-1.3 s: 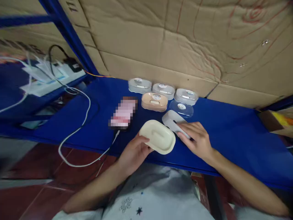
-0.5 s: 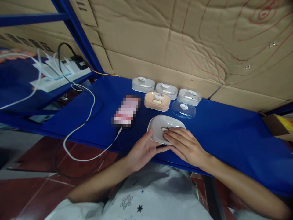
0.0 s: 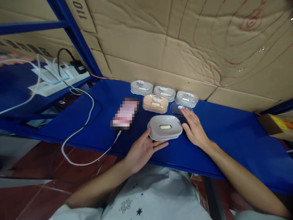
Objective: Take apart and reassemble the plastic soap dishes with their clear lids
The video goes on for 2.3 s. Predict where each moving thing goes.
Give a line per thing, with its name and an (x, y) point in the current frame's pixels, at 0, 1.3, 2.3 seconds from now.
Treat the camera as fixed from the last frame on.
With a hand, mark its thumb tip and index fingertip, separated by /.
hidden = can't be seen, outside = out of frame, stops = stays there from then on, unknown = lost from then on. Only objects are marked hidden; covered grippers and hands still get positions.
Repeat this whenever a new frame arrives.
grey slotted soap dish insert: (165, 127) (166, 133) (180, 115)
cream soap dish base: (165, 128) (166, 133) (181, 116)
clear soap dish lid: (179, 109) (167, 129) (181, 113)
left hand: (152, 128)/(160, 122) (152, 130)/(161, 124) (172, 185)/(190, 191)
right hand: (181, 125)/(179, 110) (173, 146)/(169, 125) (183, 126)/(184, 110)

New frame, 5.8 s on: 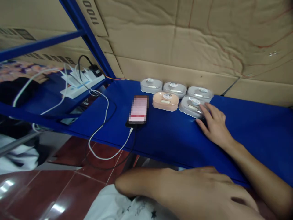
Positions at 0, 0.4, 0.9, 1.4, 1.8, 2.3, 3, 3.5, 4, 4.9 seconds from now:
grey slotted soap dish insert: (192, 108) (192, 108) (192, 108) (192, 108) (192, 108) (192, 108) (192, 108) (192, 108) (199, 110) (180, 148)
cream soap dish base: (192, 108) (192, 108) (192, 108) (192, 108) (192, 108) (192, 108) (192, 108) (192, 108) (199, 112) (179, 146)
clear soap dish lid: (193, 105) (193, 105) (193, 105) (193, 105) (193, 105) (193, 105) (193, 105) (193, 105) (199, 108) (204, 108)
peach slotted soap dish insert: (165, 101) (165, 101) (171, 132) (171, 137) (170, 147) (168, 146) (172, 129) (169, 118) stops
cream soap dish base: (165, 103) (165, 102) (172, 132) (171, 137) (171, 146) (169, 146) (167, 147) (170, 144) (169, 138) (174, 127)
clear soap dish lid: (166, 99) (165, 98) (172, 129) (173, 133) (170, 121) (167, 109) (161, 100) stops
left hand: outside (199, 177)/(200, 167) (169, 146)/(164, 125) (169, 150)/(156, 121) (160, 161)/(166, 142) (162, 161)/(164, 138) (165, 159)/(162, 130) (166, 156)/(169, 142) (164, 149)/(170, 139) (176, 167)/(162, 126)
right hand: (198, 120)/(200, 104) (175, 118)/(170, 104) (177, 144)/(170, 127) (178, 144)/(169, 130) (179, 129)/(171, 121) (179, 132)/(172, 118) (179, 139)/(176, 133) (178, 128)/(174, 111) (198, 120)/(199, 103) (205, 114)/(203, 101)

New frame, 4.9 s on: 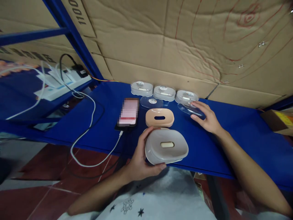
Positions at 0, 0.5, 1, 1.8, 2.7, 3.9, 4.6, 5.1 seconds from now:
grey slotted soap dish insert: (167, 145) (165, 145) (164, 144) (187, 124) stops
cream soap dish base: (167, 145) (166, 145) (164, 144) (195, 153) (191, 153) stops
peach slotted soap dish insert: (160, 118) (160, 118) (160, 118) (160, 118) (160, 118) (151, 119) (143, 131) (144, 131)
cream soap dish base: (164, 128) (164, 128) (164, 128) (164, 128) (161, 145) (152, 145) (149, 143) (147, 141)
clear soap dish lid: (152, 103) (152, 103) (152, 103) (152, 103) (156, 106) (152, 104) stops
left hand: (166, 166)/(153, 128) (166, 170)/(153, 129) (166, 169)/(149, 130) (191, 171)/(191, 152) (161, 155)/(164, 140) (156, 156)/(141, 128) (153, 146)/(135, 121) (148, 141)/(140, 121)
right hand: (191, 116)/(190, 104) (189, 144)/(178, 132) (175, 163)/(164, 147) (190, 135)/(184, 125) (164, 108)/(161, 105) (162, 122)/(158, 125) (159, 137)/(153, 135) (162, 143)/(156, 141)

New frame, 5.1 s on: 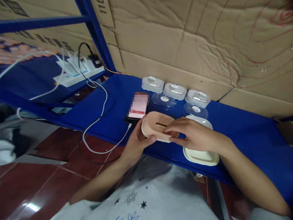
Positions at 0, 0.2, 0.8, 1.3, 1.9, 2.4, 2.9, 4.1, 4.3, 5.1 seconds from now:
grey slotted soap dish insert: (201, 122) (201, 122) (201, 122) (201, 122) (201, 122) (201, 122) (201, 122) (194, 125) (193, 125) (190, 126)
cream soap dish base: (201, 155) (201, 155) (201, 155) (201, 155) (201, 155) (201, 155) (201, 155) (201, 155) (201, 155) (187, 138)
peach slotted soap dish insert: (158, 126) (159, 126) (162, 129) (161, 127) (160, 126) (159, 128) (161, 125) (164, 103) stops
cream soap dish base: (157, 136) (160, 128) (163, 129) (162, 127) (161, 127) (160, 129) (161, 127) (164, 103) stops
clear soap dish lid: (163, 101) (163, 101) (162, 101) (167, 104) (163, 124) (161, 126) (162, 123) (165, 101) stops
left hand: (157, 136)/(150, 116) (154, 129)/(155, 120) (152, 127)/(155, 121) (151, 126)/(153, 119) (152, 127)/(152, 117) (147, 123)/(152, 118) (148, 123)/(152, 116) (188, 171)/(188, 139) (191, 170)/(194, 140) (180, 141)/(174, 131)
right hand: (170, 140)/(165, 137) (169, 139)/(161, 137) (169, 107)/(162, 99) (166, 111)/(165, 99) (164, 140)/(161, 116) (166, 138)/(160, 114) (164, 143)/(160, 114) (201, 127)/(195, 125) (198, 134)/(193, 130) (198, 136)/(191, 132)

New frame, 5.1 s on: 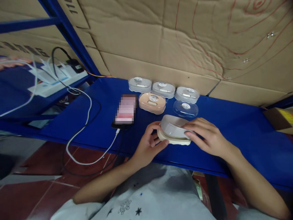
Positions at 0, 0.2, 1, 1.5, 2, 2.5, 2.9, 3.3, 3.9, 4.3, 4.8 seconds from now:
grey slotted soap dish insert: (174, 126) (170, 127) (171, 130) (172, 133) (169, 130) (166, 131) (169, 129) (182, 113) (187, 96) stops
cream soap dish base: (174, 139) (167, 136) (171, 130) (172, 133) (169, 131) (166, 131) (170, 130) (182, 113) (187, 97) stops
clear soap dish lid: (185, 108) (185, 108) (183, 108) (183, 111) (171, 127) (169, 127) (171, 125) (183, 110) (188, 93) stops
grey slotted soap dish insert: (187, 95) (187, 95) (187, 95) (187, 95) (187, 95) (187, 95) (187, 95) (187, 95) (197, 103) (210, 129) (176, 122)
cream soap dish base: (187, 96) (187, 96) (187, 96) (187, 96) (187, 96) (187, 96) (187, 96) (187, 96) (197, 105) (210, 129) (176, 123)
clear soap dish lid: (188, 93) (188, 93) (188, 93) (188, 93) (188, 93) (188, 93) (188, 93) (188, 93) (198, 101) (210, 127) (177, 119)
left hand: (169, 142)/(162, 132) (164, 138)/(153, 119) (158, 128)/(160, 120) (159, 128)/(164, 122) (155, 124)/(160, 121) (155, 126)/(160, 120) (157, 127)/(161, 120) (161, 132)/(164, 123) (166, 138)/(170, 133) (167, 141)/(172, 139) (165, 145)/(169, 137)
right hand: (186, 134)/(180, 130) (179, 139)/(171, 134) (187, 116)/(185, 104) (184, 120)/(184, 107) (177, 142)/(173, 122) (177, 143)/(173, 124) (176, 142)/(174, 122) (183, 123)/(183, 107) (198, 105)/(203, 103) (205, 129)/(216, 127) (175, 129)/(178, 120)

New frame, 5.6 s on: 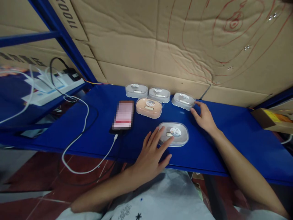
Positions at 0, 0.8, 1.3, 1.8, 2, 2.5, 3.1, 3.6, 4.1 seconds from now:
grey slotted soap dish insert: (174, 134) (168, 140) (169, 141) (173, 142) (171, 140) (169, 136) (172, 124) (173, 125) (176, 125)
cream soap dish base: (172, 134) (166, 140) (168, 140) (173, 142) (171, 140) (163, 149) (172, 147) stops
clear soap dish lid: (174, 133) (166, 138) (169, 139) (174, 112) stops
left hand: (169, 154)/(175, 138) (165, 153)/(166, 141) (166, 151)/(162, 128) (165, 154)/(166, 130) (166, 152)/(162, 128) (167, 153)/(158, 126) (168, 159)/(169, 141) (170, 163)/(170, 136) (167, 160)/(170, 139)
right hand: (190, 108)/(192, 102) (159, 114)/(155, 102) (172, 155)/(164, 132) (176, 120)/(173, 110) (179, 126)/(172, 122) (172, 150)/(170, 139) (176, 130)/(172, 123) (176, 126)/(178, 126) (158, 101)/(155, 87)

